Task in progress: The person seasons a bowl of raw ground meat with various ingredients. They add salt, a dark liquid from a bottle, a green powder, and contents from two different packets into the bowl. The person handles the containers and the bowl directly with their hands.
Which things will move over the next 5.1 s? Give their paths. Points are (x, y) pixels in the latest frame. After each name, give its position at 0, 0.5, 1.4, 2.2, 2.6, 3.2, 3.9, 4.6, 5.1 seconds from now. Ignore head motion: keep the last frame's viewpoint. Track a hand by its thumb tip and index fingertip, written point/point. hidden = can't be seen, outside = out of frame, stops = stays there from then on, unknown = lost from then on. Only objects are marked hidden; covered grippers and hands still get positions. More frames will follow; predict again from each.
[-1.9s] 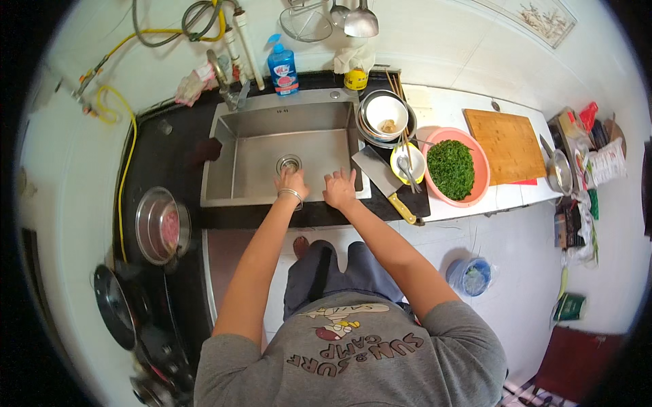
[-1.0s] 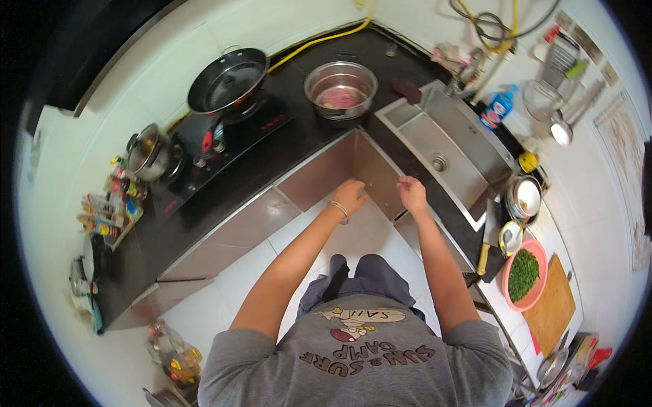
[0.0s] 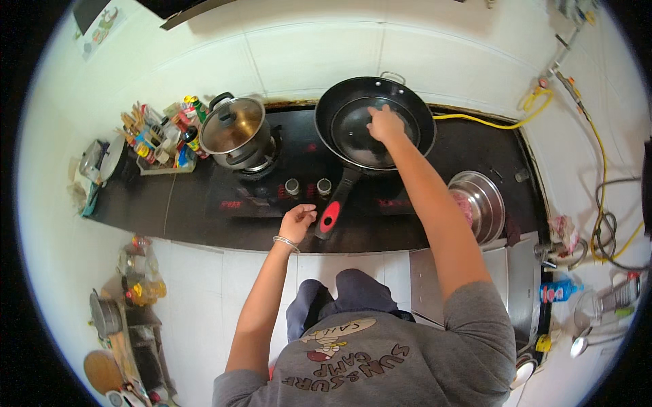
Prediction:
glass lid with black knob: (374, 131) (383, 120) (182, 165) (177, 216) (190, 208) stops
left hand: (313, 216)/(315, 209) (311, 205)/(313, 199) (225, 229)/(225, 223) (179, 250)/(179, 248) (179, 233)/(180, 231) (182, 217)/(183, 215) (219, 232)/(224, 229) (380, 261)/(383, 258) (448, 216)/(440, 220)
right hand: (371, 126)/(372, 112) (380, 113)/(382, 102) (181, 153)/(176, 141) (175, 216)/(174, 206) (188, 210)/(188, 200) (189, 207)/(193, 196) (211, 207)/(215, 203) (430, 269)/(428, 271) (477, 233)/(479, 237)

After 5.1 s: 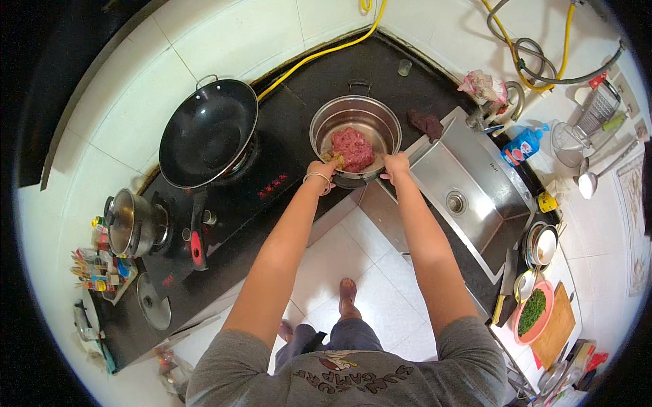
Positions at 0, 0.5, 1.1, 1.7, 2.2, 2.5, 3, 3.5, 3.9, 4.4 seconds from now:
steel pot of ground meat: (356, 137) (361, 184) (231, 340) (142, 340) (130, 329) (127, 319) stops
left hand: (338, 160)/(334, 168) (334, 217)/(338, 222) (240, 352)/(246, 352) (162, 358)/(164, 357) (144, 349)/(147, 347) (141, 336)/(142, 335) (126, 334)/(122, 335) (122, 329)/(119, 326) stops
right hand: (383, 154)/(391, 155) (402, 214)/(403, 203) (286, 342)/(286, 335) (161, 330)/(161, 323) (147, 320)/(147, 314) (143, 316)/(147, 311) (130, 262)/(135, 258) (136, 252)/(139, 250) (131, 252)/(132, 253) (127, 248)/(128, 249)

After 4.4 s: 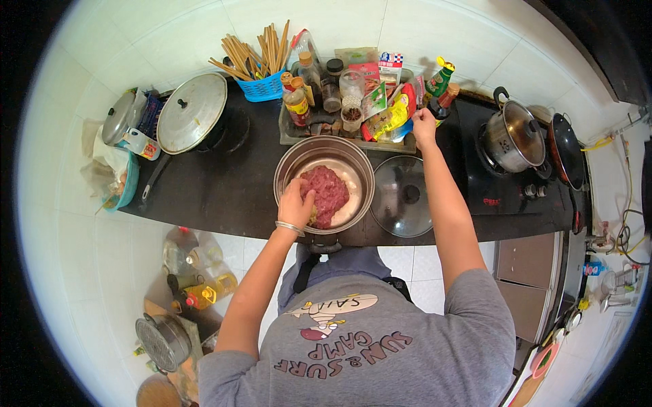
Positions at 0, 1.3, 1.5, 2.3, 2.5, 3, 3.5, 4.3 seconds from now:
blue and white salt bag: (403, 129) (355, 179) (347, 175) (351, 189) (354, 189) (370, 174) (369, 174) (359, 173)
left hand: (312, 192)/(304, 184) (342, 177)/(342, 180) (335, 179)/(334, 171) (286, 179)/(286, 174) (287, 184)/(287, 178) (288, 186)/(288, 180) stops
right hand: (413, 115)/(415, 118) (373, 183)/(344, 179) (360, 185)/(354, 173) (366, 200)/(378, 188) (367, 198)/(379, 188) (384, 187)/(394, 175) (382, 184)/(394, 173) (371, 184)/(384, 170)

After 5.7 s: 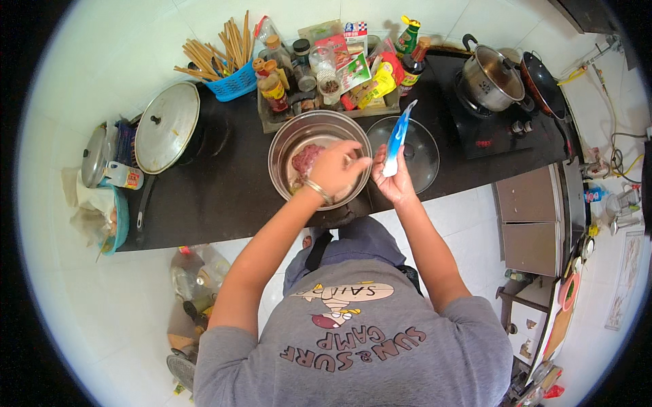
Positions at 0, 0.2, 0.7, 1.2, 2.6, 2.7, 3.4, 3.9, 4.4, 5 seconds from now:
blue and white salt bag: (397, 139) (402, 133) (418, 124) (387, 85) stops
dark soy sauce bottle: (412, 69) (412, 69) (412, 69) (412, 69) (412, 69) (412, 69) (440, 103) (399, 180) (377, 187) (388, 163)
yellow and red seasoning packet: (378, 85) (378, 85) (381, 77) (360, 69) (367, 81) stops
left hand: (363, 161)/(356, 148) (397, 151)/(390, 140) (385, 106)/(389, 93) (363, 108)/(360, 84) (372, 122)/(376, 109) (371, 126)/(374, 113) (411, 113)/(406, 88) (396, 150)/(394, 133) (342, 143)/(361, 142) (378, 173)/(375, 148)
right hand: (403, 146)/(385, 146) (407, 139)/(387, 140) (417, 135)/(405, 137) (384, 100)/(373, 100) (415, 42)/(419, 36) (418, 47)/(419, 42) (432, 83)/(435, 78) (386, 160)/(390, 144) (361, 164)/(372, 155) (386, 108)/(392, 105)

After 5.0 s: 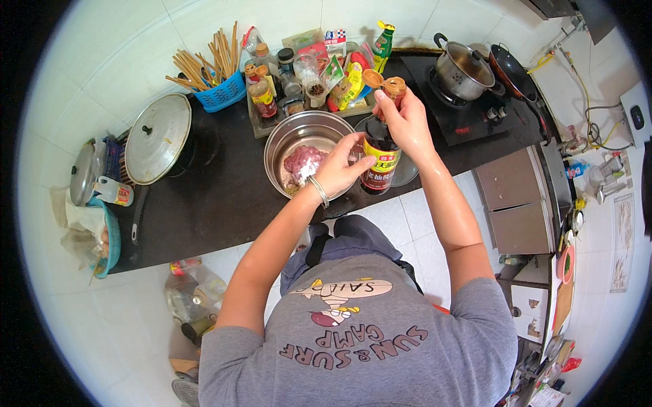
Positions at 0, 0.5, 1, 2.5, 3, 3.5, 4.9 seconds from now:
dark soy sauce bottle: (382, 146) (370, 139) (380, 167) (369, 160) (371, 155) (370, 159) (388, 169)
sauce bottle with red and yellow label: (263, 97) (263, 97) (263, 97) (263, 93) (256, 66) (266, 95) (262, 97)
left hand: (373, 158)/(366, 138) (388, 161)/(365, 129) (379, 195)/(379, 149) (273, 97)/(251, 86) (253, 62)/(243, 56) (274, 102)/(253, 83) (272, 162)/(264, 155)
right hand: (377, 95)/(381, 95) (367, 109)/(369, 99) (373, 146)/(376, 147) (353, 156)/(364, 155) (359, 151)/(369, 151) (355, 156)/(365, 155) (336, 170)/(349, 163)

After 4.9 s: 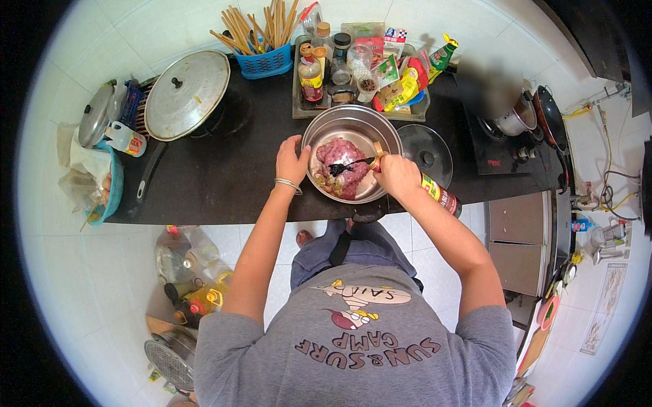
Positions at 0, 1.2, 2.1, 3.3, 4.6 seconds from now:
dark soy sauce bottle: (423, 185) (448, 157) (448, 92) (459, 85) (459, 85)
green bottle with yellow cap: (440, 59) (440, 59) (440, 59) (440, 59) (392, 80)
left hand: (307, 147)/(299, 138) (399, 130)/(403, 117) (421, 131)/(422, 118) (429, 133)/(429, 120) (365, 72)/(375, 77)
right hand: (373, 173)/(386, 169) (444, 125)/(445, 134) (449, 72)/(448, 78) (460, 50)/(464, 45) (444, 81)/(451, 72)

